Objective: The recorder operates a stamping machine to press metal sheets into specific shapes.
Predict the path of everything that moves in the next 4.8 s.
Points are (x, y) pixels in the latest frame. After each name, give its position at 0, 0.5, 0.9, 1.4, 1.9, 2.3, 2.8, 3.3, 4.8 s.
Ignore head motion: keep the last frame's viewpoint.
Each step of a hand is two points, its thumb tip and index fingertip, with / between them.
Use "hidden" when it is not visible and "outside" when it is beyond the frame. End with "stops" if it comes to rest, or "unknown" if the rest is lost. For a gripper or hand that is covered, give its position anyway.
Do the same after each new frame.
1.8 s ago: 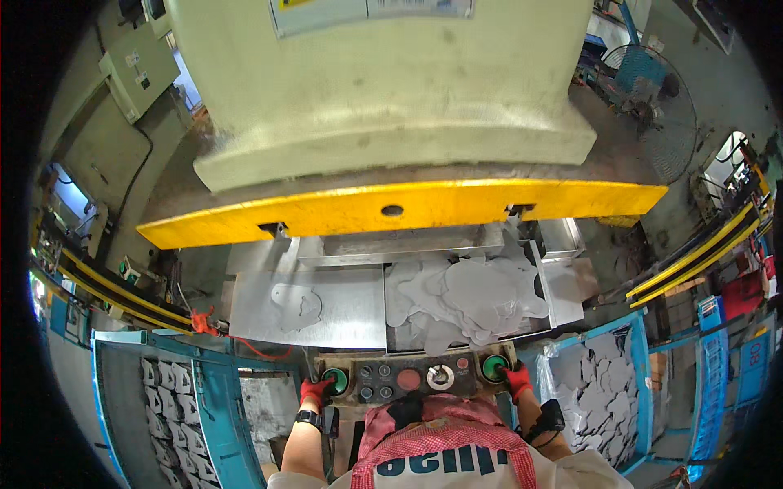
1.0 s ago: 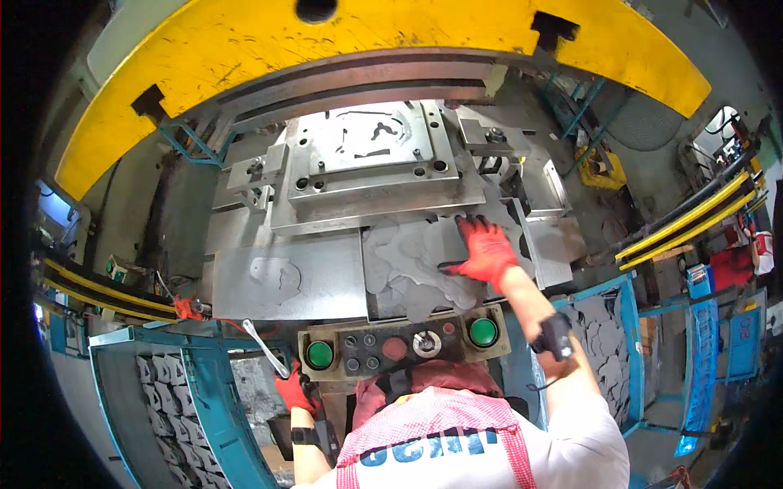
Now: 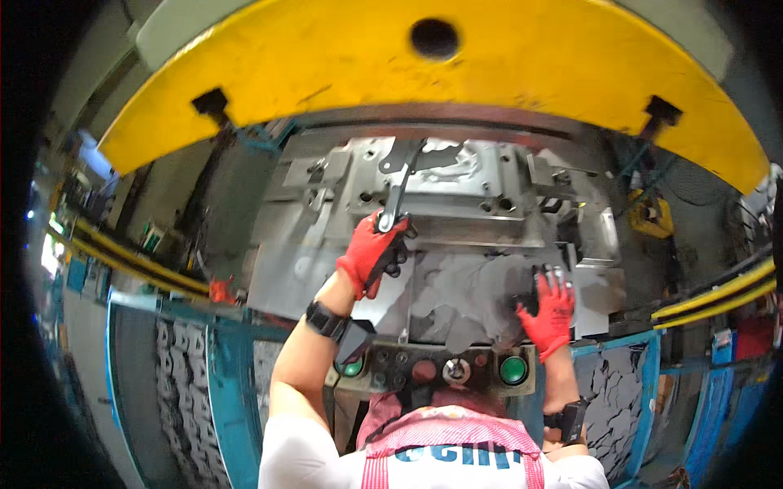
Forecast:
metal magnetic pickup tool: (401, 186) (317, 309) (305, 307) (375, 308) (468, 279) (449, 281) (374, 273) (289, 368) (326, 338)
flat grey metal blank: (416, 158) (328, 277) (320, 281) stops
flat grey metal blank: hidden hidden (505, 284) (514, 284) (503, 296) (493, 290) (482, 204) (443, 161) hidden
left hand: (407, 222)/(406, 232) (314, 340)/(312, 339) (313, 338)/(323, 333) (395, 356)/(395, 350) (476, 324)/(460, 314) (452, 333)/(455, 331) (385, 325)/(389, 319) (305, 380)/(315, 384) (349, 359)/(330, 351)
right hand: (522, 308)/(543, 274) (550, 315)/(571, 287) (501, 303)/(524, 260) (519, 284)/(547, 258) (529, 314)/(540, 287) (516, 290)/(527, 263) (524, 201)/(525, 181) (463, 147)/(477, 148) (515, 365)/(530, 357)

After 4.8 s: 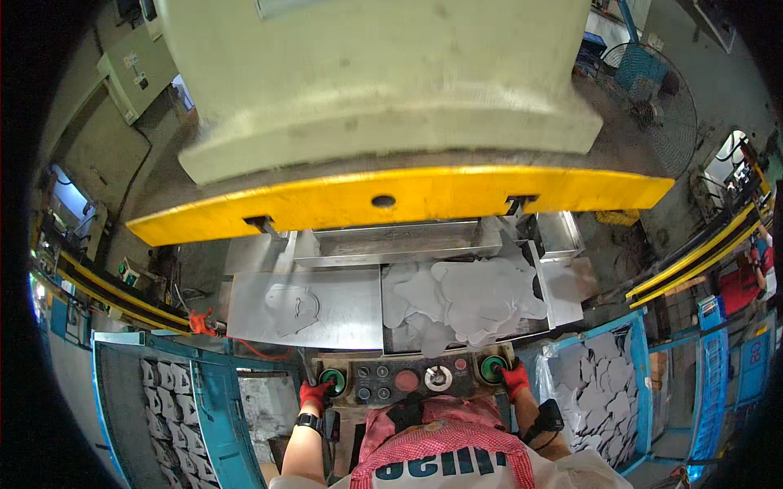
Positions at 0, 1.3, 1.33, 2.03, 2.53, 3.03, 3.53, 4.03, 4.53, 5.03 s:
metal magnetic pickup tool: (306, 366) (343, 292) (349, 278) (319, 239) (295, 333) (258, 346) (290, 378) (312, 369) (307, 367) (305, 369)
flat grey metal blank: hidden (389, 180) (389, 180) (334, 193) (293, 303) stops
flat grey metal blank: (483, 295) (483, 295) (483, 295) (484, 284) (460, 287) (406, 180) (395, 183) (395, 183) (395, 183) hidden
left hand: (331, 383)/(311, 379) (364, 334)/(354, 322) (367, 322)/(361, 313) (333, 288)/(336, 290) (309, 356)/(309, 363) (277, 372)/(287, 379) (314, 391)/(304, 390) (335, 383)/(317, 379) (332, 384)/(310, 378) (328, 383)/(308, 380)
right hand: (496, 367)/(509, 357) (471, 285)/(475, 263) (484, 275)/(486, 253) (527, 313)/(531, 282) (534, 273)/(526, 254) (435, 147)/(441, 134) (446, 197)/(456, 169) (506, 368)/(513, 360) (497, 370)/(510, 357) (494, 368)/(510, 354)

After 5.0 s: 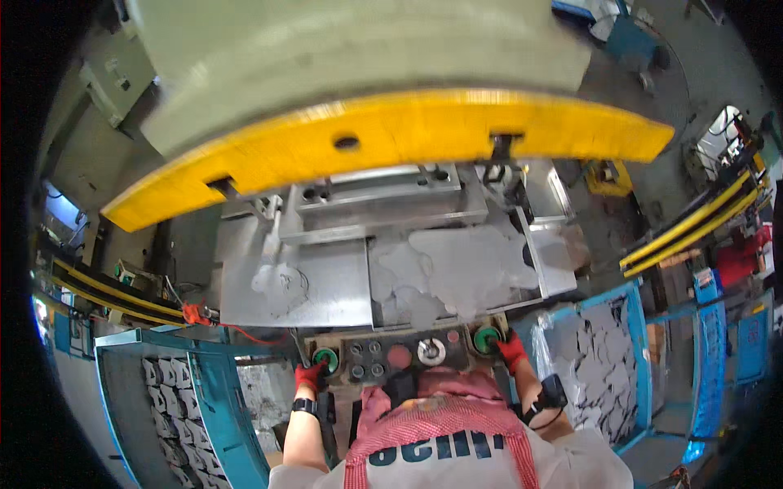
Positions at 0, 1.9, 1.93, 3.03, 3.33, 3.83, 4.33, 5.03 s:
metal magnetic pickup tool: (301, 348) (262, 305) (266, 309) (272, 366) hidden hidden hidden hidden
flat grey metal blank: hidden (263, 269) (266, 275) (283, 287) hidden hidden hidden hidden
flat grey metal blank: (462, 267) (474, 262) (475, 262) (374, 151) (382, 145) stops
left hand: (324, 361)/(305, 360) (277, 340)/(274, 336) (282, 340)/(279, 336) (297, 378)/(298, 380) (320, 349)/(317, 347) unknown
right hand: (490, 340)/(506, 326) (504, 260)/(504, 241) (506, 260)/(506, 240) (393, 140)/(402, 119) (533, 253)/(547, 238) (493, 333)/(510, 330) (484, 323)/(495, 327) (482, 324)/(497, 323)

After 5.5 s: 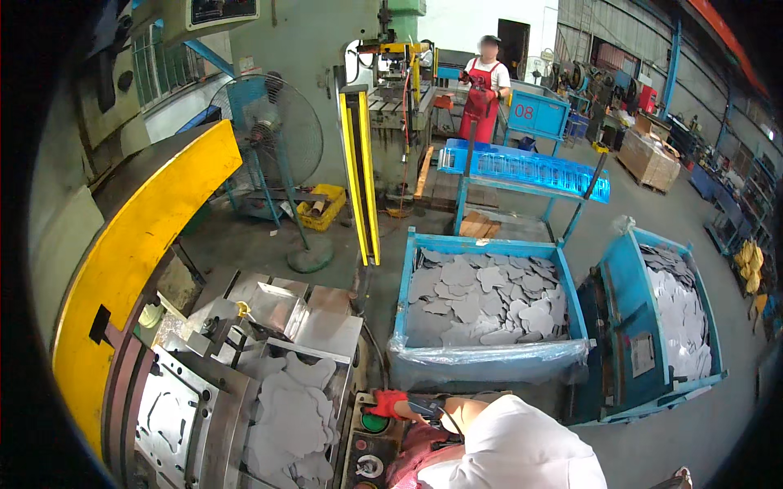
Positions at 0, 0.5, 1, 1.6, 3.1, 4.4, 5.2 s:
left hand: (304, 453)/(299, 456) (307, 454)/(303, 457) (308, 451)/(303, 454) (306, 457)/(300, 460) outside outside (309, 473)/(312, 476)
right hand: (364, 412)/(376, 396) (365, 412)/(376, 398) (394, 410)/(399, 390) (429, 391)/(439, 381) (371, 408)/(373, 391) (367, 417)/(376, 400) (369, 417)/(375, 394)

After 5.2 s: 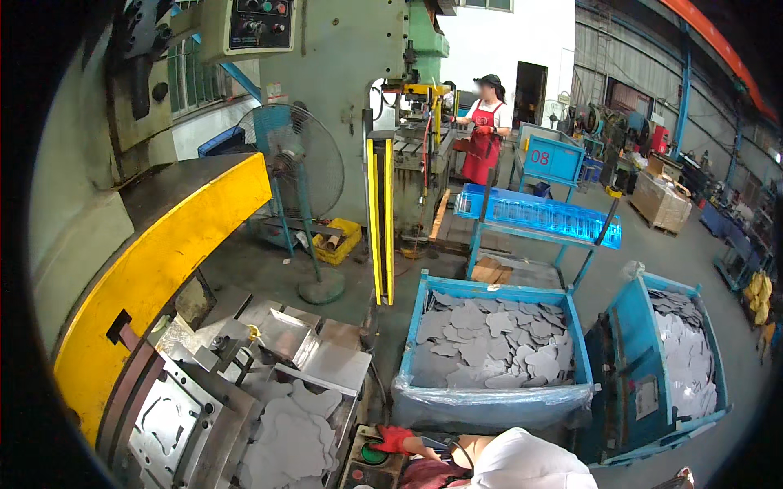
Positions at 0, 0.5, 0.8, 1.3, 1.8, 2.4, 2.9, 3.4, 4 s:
left hand: outside outside outside outside outside outside outside (297, 473)/(305, 470) (302, 457)/(311, 456)
right hand: (368, 448)/(377, 427) (372, 443)/(380, 423) (371, 449)/(376, 433) (384, 437)/(385, 417) (388, 442)/(386, 417) (386, 444)/(388, 417) (395, 440)/(393, 428) (372, 435)/(378, 429) (373, 435)/(377, 427)

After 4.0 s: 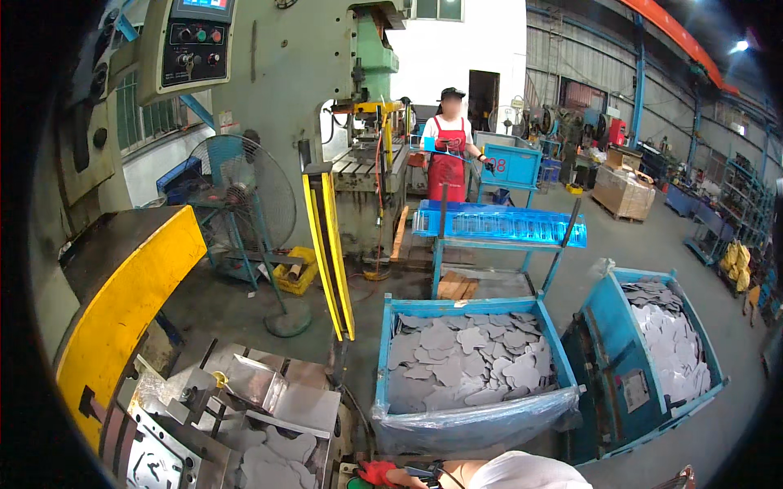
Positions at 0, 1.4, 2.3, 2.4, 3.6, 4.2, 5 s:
right hand: (357, 470)/(360, 460) (316, 481)/(300, 462) (322, 475)/(297, 458) (322, 475)/(297, 457) (323, 459)/(303, 443) outside outside

